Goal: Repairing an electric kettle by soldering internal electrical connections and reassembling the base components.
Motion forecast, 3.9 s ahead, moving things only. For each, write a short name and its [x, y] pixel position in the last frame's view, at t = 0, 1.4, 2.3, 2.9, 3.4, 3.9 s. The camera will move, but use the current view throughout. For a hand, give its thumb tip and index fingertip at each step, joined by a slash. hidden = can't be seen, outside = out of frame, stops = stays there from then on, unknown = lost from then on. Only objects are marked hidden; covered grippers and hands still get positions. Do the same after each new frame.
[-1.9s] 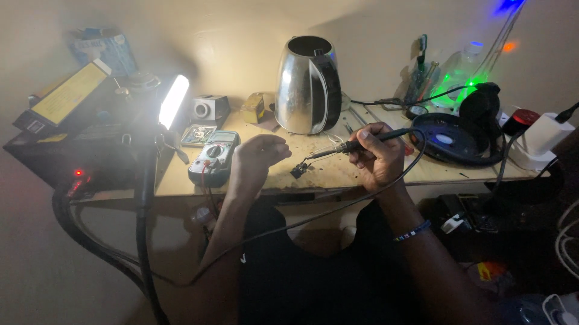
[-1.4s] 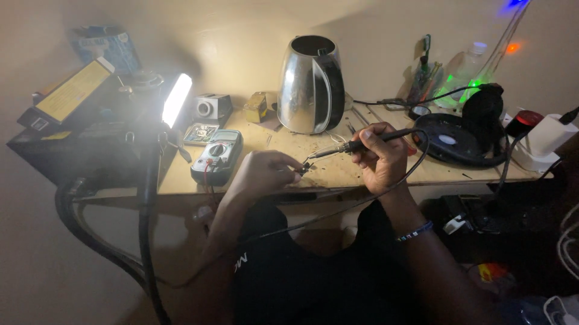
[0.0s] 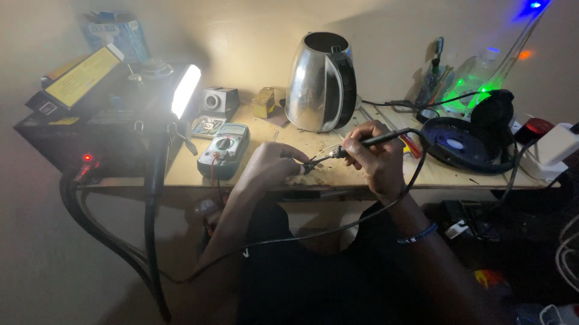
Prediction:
black soldering iron: [357, 146] [358, 150] [357, 149] [358, 150] [359, 150] [384, 144]
right hand: [345, 139]/[354, 142] [341, 147]/[349, 151] [341, 144]/[349, 149] [344, 145]/[350, 148] [342, 145]/[350, 148] [378, 133]/[384, 140]

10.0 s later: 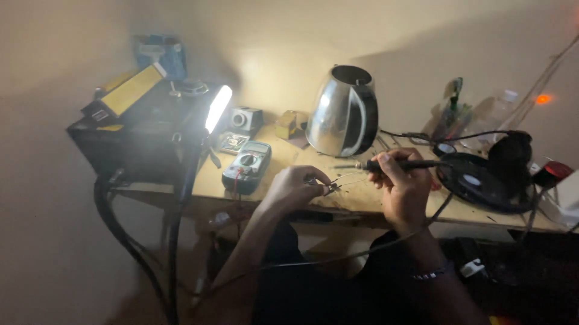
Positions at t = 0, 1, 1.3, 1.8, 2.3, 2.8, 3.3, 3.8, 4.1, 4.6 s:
black soldering iron: [385, 165] [248, 114] [247, 119] [240, 126] [235, 130] stops
stainless steel electric kettle: [344, 113] [344, 113] [344, 113] [344, 113] [344, 113] [344, 113] [344, 113] [356, 110] [361, 110] [354, 114]
small black switch with white wires: [330, 188] hidden hidden hidden [331, 195] [331, 195] [388, 184] [389, 181] [373, 169] [394, 182]
left hand: [328, 191]/[330, 182] [318, 182]/[316, 181] [311, 180]/[309, 181] [313, 175]/[309, 179] [323, 173]/[324, 162] [310, 171]/[312, 156] [339, 159]/[347, 138] [387, 118]/[385, 122] [391, 126]/[384, 125] [383, 151]/[375, 145]
right hand: [381, 154]/[385, 159] [246, 116]/[243, 108] [244, 125]/[242, 119] [242, 133]/[233, 124] [344, 146]/[337, 135] [372, 182]/[366, 170] [380, 165]/[382, 162] [380, 151]/[380, 159] [378, 142]/[369, 154] [382, 141]/[378, 123]

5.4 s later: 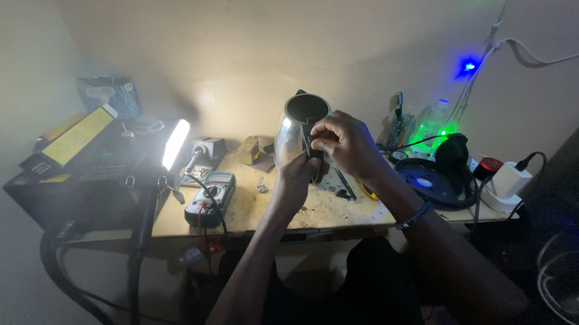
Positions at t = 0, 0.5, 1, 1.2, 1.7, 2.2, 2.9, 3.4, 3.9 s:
left hand: [323, 161]/[326, 162] [325, 160]/[329, 163] [324, 160]/[329, 161] [323, 159]/[325, 152] [320, 159]/[318, 152] [315, 160]/[315, 153] [316, 159]/[316, 154] [309, 148]/[314, 153] [311, 143]/[315, 162]
right hand: [310, 144]/[313, 137] [317, 144]/[319, 142] [320, 140]/[323, 139] [317, 137]/[318, 134] [312, 135]/[314, 132] [313, 132]/[316, 135] [313, 142]/[314, 135] [311, 147]/[323, 126] [308, 135]/[319, 135]

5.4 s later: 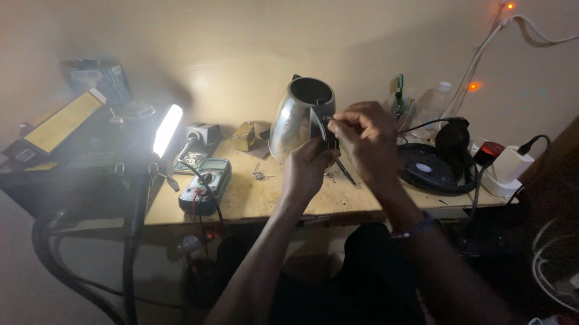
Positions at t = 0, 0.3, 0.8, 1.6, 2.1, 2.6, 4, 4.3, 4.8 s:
small black switch with white wires: [330, 125] [327, 127] [329, 124] [326, 127] [325, 127] [327, 126] [317, 121] [315, 122] [312, 122]
left hand: [337, 152]/[333, 146] [339, 150]/[336, 134] [339, 151]/[338, 136] [337, 154]/[333, 142] [337, 154]/[331, 142] [337, 156]/[333, 146] [326, 152]/[325, 147] [321, 151]/[321, 149] [317, 135]/[321, 146]
right hand: [335, 120]/[340, 114] [327, 132]/[331, 126] [326, 133]/[329, 130] [326, 126]/[327, 115] [328, 129]/[324, 116] [327, 128]/[325, 120] [307, 123]/[321, 119] [310, 123]/[324, 119] [319, 116]/[324, 118]

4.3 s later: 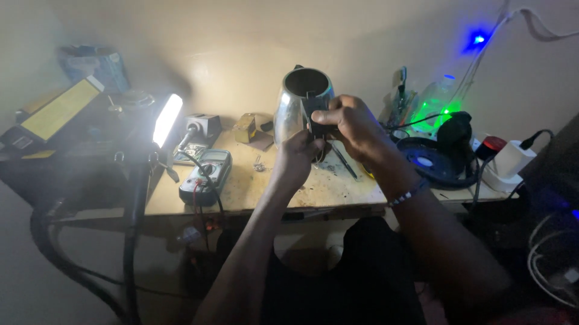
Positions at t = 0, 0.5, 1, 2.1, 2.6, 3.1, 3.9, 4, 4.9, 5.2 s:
small black switch with white wires: [318, 113] [315, 112] [313, 107] [334, 114] [331, 116] [331, 116] [330, 113] [330, 113] hidden hidden
small black plastic cover: [267, 126] [267, 126] [267, 126] [267, 126] [273, 132] [268, 111] [338, 146] [337, 146] [353, 97] [351, 96]
left hand: [323, 143]/[323, 141] [320, 125]/[324, 137] [323, 103]/[326, 120] [316, 139]/[321, 132] [279, 138]/[275, 131] [267, 120]/[266, 116] [330, 161]/[326, 138] [333, 161]/[327, 138] [355, 134]/[350, 125] [360, 134]/[354, 122]
right hand: [313, 114]/[327, 110] [323, 106]/[327, 109] [365, 129]/[365, 126] [316, 155]/[326, 145] [314, 153]/[323, 148] [314, 156]/[326, 148] [338, 151]/[340, 133] [340, 149]/[339, 131] [353, 94]/[351, 86] [350, 96]/[350, 86]

